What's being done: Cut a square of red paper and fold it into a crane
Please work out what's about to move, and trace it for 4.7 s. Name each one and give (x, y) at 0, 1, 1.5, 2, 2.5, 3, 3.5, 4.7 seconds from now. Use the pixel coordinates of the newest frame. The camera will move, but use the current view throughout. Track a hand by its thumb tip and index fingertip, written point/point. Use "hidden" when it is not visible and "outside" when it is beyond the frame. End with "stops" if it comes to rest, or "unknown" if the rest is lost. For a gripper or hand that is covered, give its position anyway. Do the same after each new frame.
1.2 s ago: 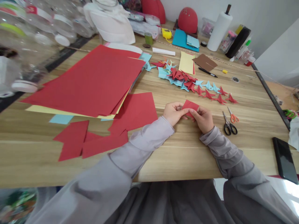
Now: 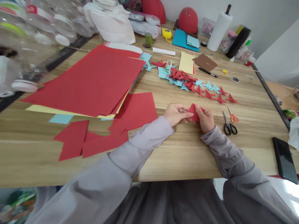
small folded red paper square: (194, 113) (193, 117) (194, 110) (194, 110) (193, 107) (193, 108) (193, 106) (190, 115)
left hand: (197, 115)/(191, 112) (194, 115)/(193, 109) (194, 111)/(189, 107) (196, 114)/(193, 110) (195, 112)/(188, 107) (195, 113)/(191, 109) (193, 110)/(188, 106) (191, 110)/(189, 106)
right hand: (195, 106)/(193, 115) (194, 107)/(197, 117) (199, 105)/(195, 112) (197, 104)/(193, 114) (199, 104)/(197, 115) (192, 108)/(192, 114) (196, 106)/(194, 112) (193, 110)/(192, 107)

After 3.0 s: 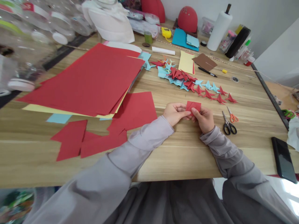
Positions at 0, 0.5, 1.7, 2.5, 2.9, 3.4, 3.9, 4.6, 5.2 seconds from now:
small folded red paper square: (193, 108) (192, 106) (189, 114) (189, 114) (190, 114) (190, 113) (190, 115) (190, 115) (191, 117)
left hand: (195, 113)/(191, 109) (193, 110)/(188, 106) (191, 109)/(188, 105) (189, 108)/(188, 106) (194, 109)/(191, 108) (193, 110)/(189, 107) (195, 112)/(191, 109) (193, 108)/(191, 110) (194, 111)/(192, 112)
right hand: (192, 108)/(192, 114) (196, 105)/(194, 112) (193, 110)/(191, 106) (193, 110)/(192, 108) (193, 110)/(194, 107) (195, 107)/(194, 110) (194, 108)/(193, 111) (193, 108)/(192, 114) (192, 109)/(193, 115)

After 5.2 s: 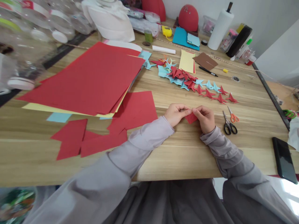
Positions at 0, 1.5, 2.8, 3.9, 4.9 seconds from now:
small folded red paper square: (191, 117) (195, 119) (187, 106) (188, 111) (188, 113)
left hand: (195, 111)/(192, 112) (195, 111)/(193, 113) (188, 107)/(186, 103) (188, 106)/(187, 104) (189, 108)/(187, 105)
right hand: (193, 109)/(194, 115) (198, 107)/(200, 119) (191, 104)/(190, 110) (191, 107)/(191, 105) (191, 108)/(192, 108)

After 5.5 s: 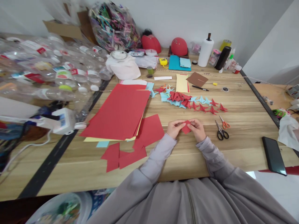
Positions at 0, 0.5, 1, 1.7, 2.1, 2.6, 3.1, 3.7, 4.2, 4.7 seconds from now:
small folded red paper square: (186, 128) (186, 128) (186, 128) (187, 128) (187, 127) (186, 126) (189, 122) (188, 120) (186, 121) (186, 120)
right hand: (187, 124)/(188, 123) (187, 125)/(188, 123) (187, 125)/(189, 123) (189, 124)/(190, 123) (188, 124)/(189, 122) (190, 123)/(191, 122) (193, 121)/(195, 120) (190, 122)/(189, 119) (187, 128)/(186, 120) (186, 127)/(186, 121)

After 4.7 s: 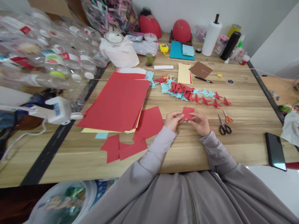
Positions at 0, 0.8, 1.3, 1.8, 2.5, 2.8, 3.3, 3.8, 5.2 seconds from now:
left hand: (186, 115)/(183, 113) (187, 116)/(185, 114) (188, 116)/(185, 114) (191, 118)/(188, 114) (193, 120)/(191, 118) (193, 120)/(191, 122) stops
right hand: (188, 121)/(188, 114) (190, 120)/(188, 117) (191, 117)/(191, 117) (193, 115)/(195, 115) (193, 114)/(197, 116) (193, 115)/(197, 116) (194, 114)/(198, 115) (192, 116)/(196, 117) (193, 114)/(194, 123)

